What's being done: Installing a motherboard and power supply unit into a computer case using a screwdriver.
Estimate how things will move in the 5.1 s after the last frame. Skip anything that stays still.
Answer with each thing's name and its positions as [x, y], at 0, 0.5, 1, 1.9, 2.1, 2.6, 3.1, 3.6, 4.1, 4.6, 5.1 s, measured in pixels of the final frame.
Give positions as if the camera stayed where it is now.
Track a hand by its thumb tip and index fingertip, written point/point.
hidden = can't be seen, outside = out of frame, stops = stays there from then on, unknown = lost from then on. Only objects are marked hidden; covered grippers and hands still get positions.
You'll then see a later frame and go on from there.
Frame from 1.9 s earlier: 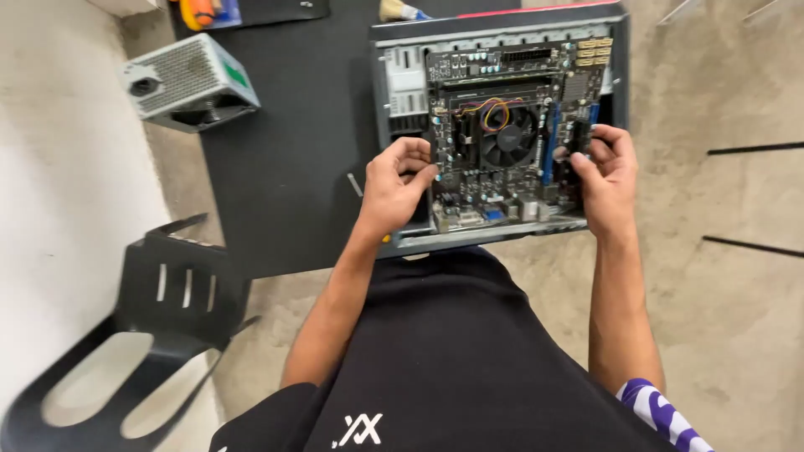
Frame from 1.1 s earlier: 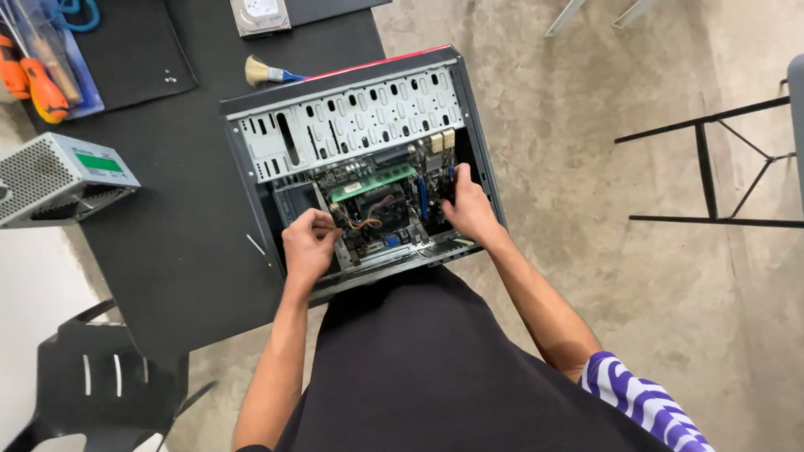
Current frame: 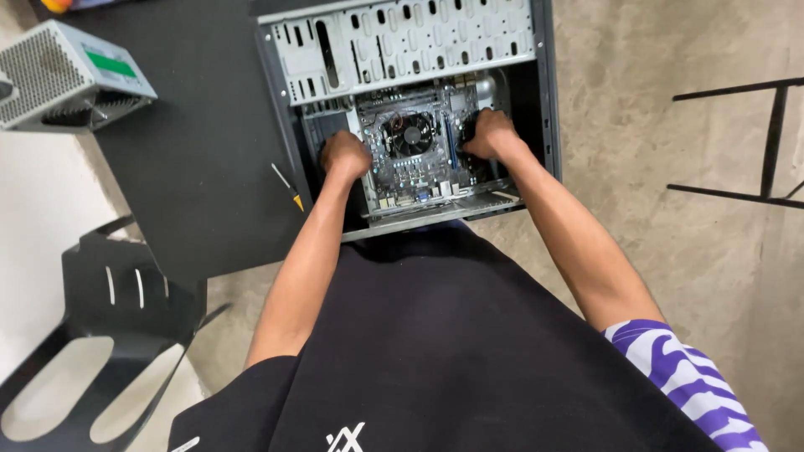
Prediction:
motherboard with CPU fan: [421, 144] [412, 149] [414, 152] [416, 147] [418, 144] [422, 147] [421, 147] [416, 151] [416, 154] [413, 161] [402, 151]
yellow-handled screwdriver: [294, 193] [294, 193] [294, 193] [294, 193] [294, 193] [294, 193] [294, 193] [294, 193] [294, 193] [309, 195] [274, 182]
left hand: [360, 157]/[360, 154] [362, 172]/[359, 161] [364, 160]/[359, 157] [383, 235]/[389, 226] [384, 240]/[391, 228] [385, 256]/[390, 231] [366, 265]/[378, 234] [363, 256]/[383, 225] [325, 268]/[341, 250] [311, 194]/[281, 192] [255, 180]/[218, 147]
right hand: [460, 151]/[486, 128] [459, 161]/[474, 147] [459, 156]/[479, 139] [404, 121]/[410, 98] [403, 129]/[412, 99] [408, 142]/[408, 117] [406, 147]/[404, 112] [400, 161]/[407, 108] [400, 128]/[404, 104] [413, 168]/[407, 164] [376, 189]/[364, 185]

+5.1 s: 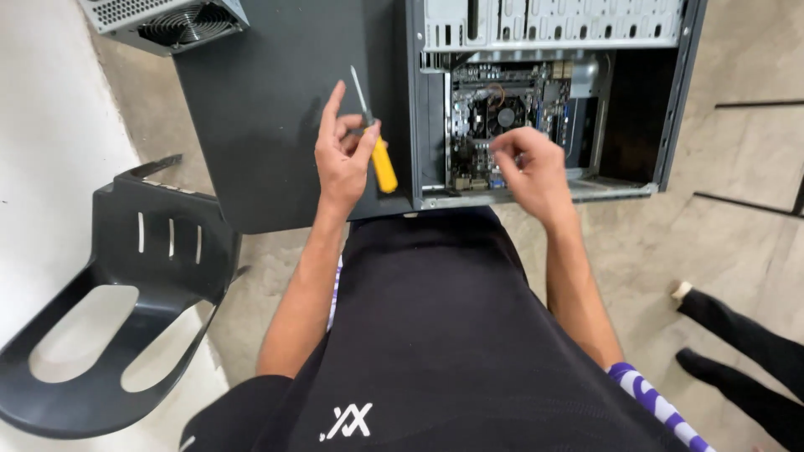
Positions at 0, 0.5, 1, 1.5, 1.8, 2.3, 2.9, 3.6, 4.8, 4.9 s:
yellow-handled screwdriver: [374, 136] [486, 143] [640, 185] [618, 198] [617, 198] [603, 194] [634, 203] [613, 210] [610, 202] [608, 199]
left hand: [373, 128]/[340, 86] [451, 73]/[458, 72] outside outside outside [559, 61]/[551, 46] [614, 138]/[608, 112] [614, 141]/[617, 123] [620, 136]/[628, 121] [623, 131]/[627, 123]
right hand: [499, 154]/[489, 148] [507, 154]/[504, 134] [650, 180]/[657, 167] [628, 188]/[634, 175] [631, 188]/[639, 172] [659, 174]/[661, 154] [712, 196]/[728, 175] [689, 206]/[707, 189] [695, 194]/[703, 188] [687, 200]/[702, 185]

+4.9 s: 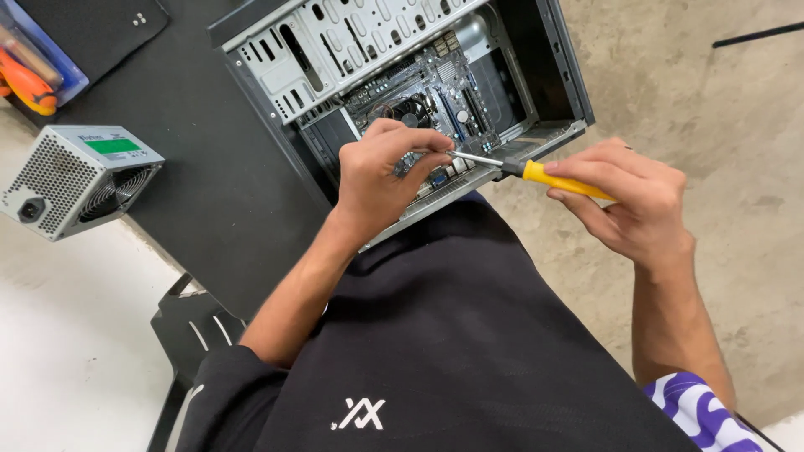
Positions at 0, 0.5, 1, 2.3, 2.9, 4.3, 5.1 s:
yellow-handled screwdriver: [530, 171] [536, 146] [562, 138] [515, 77] [473, 75] [441, 79] [426, 66]
small silver screw: [450, 153] [483, 97] [520, 85] [459, 57] [429, 69] hidden hidden
left hand: [452, 154]/[447, 150] [488, 107]/[477, 84] [439, 71]/[423, 55] [430, 79]/[399, 87] [425, 86]/[399, 89] [419, 97]/[397, 70] [433, 77]/[435, 73]
right hand: [546, 187]/[552, 169] [547, 162]/[549, 147] [573, 157]/[575, 145] [524, 86]/[524, 69] [480, 78]/[476, 70] [448, 88]/[437, 37] [447, 59]/[440, 58]

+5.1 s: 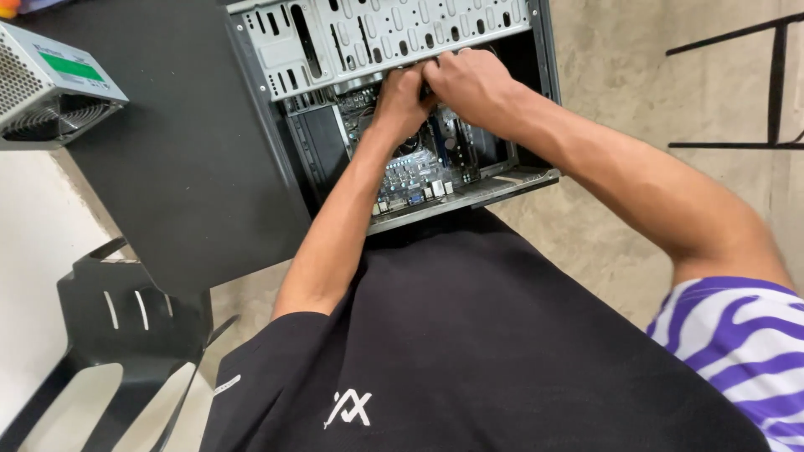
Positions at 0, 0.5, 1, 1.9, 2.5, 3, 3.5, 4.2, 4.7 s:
yellow-handled screwdriver: [430, 83] [431, 87] hidden hidden hidden [544, 141] [559, 141] [559, 159] [548, 160]
left hand: [434, 95]/[436, 92] [449, 107]/[444, 87] [433, 99]/[435, 105] [456, 120]/[455, 81] [311, 122]/[343, 102] outside outside [466, 142]/[472, 134] [468, 149]/[471, 142]
right hand: [450, 82]/[444, 79] [427, 94]/[454, 88] [428, 97]/[457, 77] [447, 95]/[442, 72] [453, 77]/[463, 96] [567, 144]/[565, 144] [584, 149]/[582, 138] [591, 178]/[596, 149] [584, 165]/[577, 152]

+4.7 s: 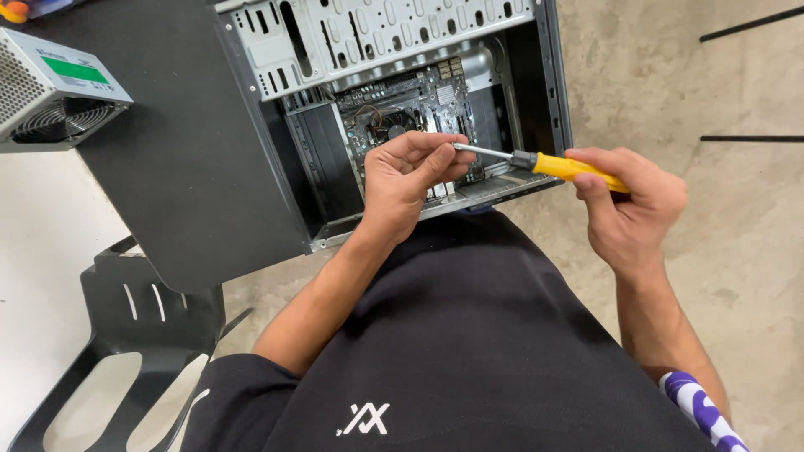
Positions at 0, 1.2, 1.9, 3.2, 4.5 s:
yellow-handled screwdriver: [540, 163] [493, 167] [479, 168] [468, 168] [461, 177]
left hand: [453, 152]/[456, 145] [470, 172]/[462, 163] [449, 173]/[448, 172] [465, 176]/[468, 172] [460, 190]/[466, 184]
right hand: [578, 170]/[573, 155] [498, 169]/[504, 161] [482, 170]/[492, 165] [471, 192]/[476, 157] [476, 190]/[480, 179]

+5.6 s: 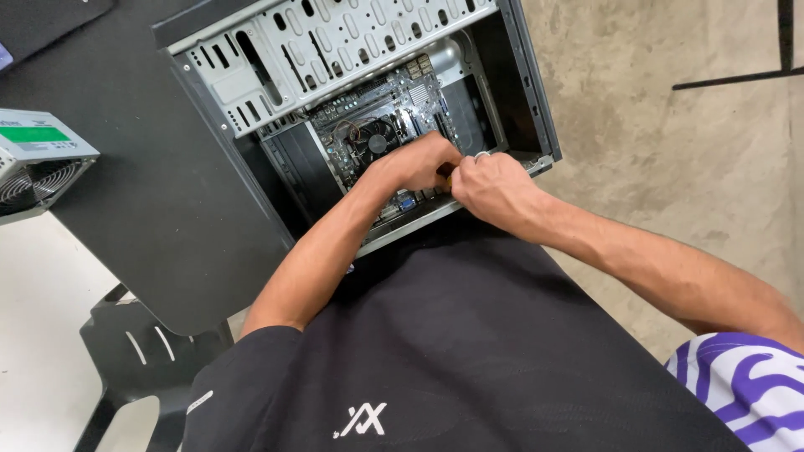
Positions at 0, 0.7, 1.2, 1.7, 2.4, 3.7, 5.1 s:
yellow-handled screwdriver: [448, 178] [452, 182] [463, 165] [563, 192] [553, 166] [418, 220] [363, 147]
left hand: [451, 191]/[455, 180] [331, 135]/[350, 112] outside/[70, 6] [78, 5]/[80, 11] [14, 40]/[20, 39] [326, 208]/[334, 204] [336, 145]/[336, 147]
right hand: [466, 181]/[470, 183] [458, 177]/[484, 201] [473, 169]/[504, 184] [579, 212]/[578, 229] [579, 183]/[579, 169] [445, 227]/[433, 205] [379, 151]/[373, 140]

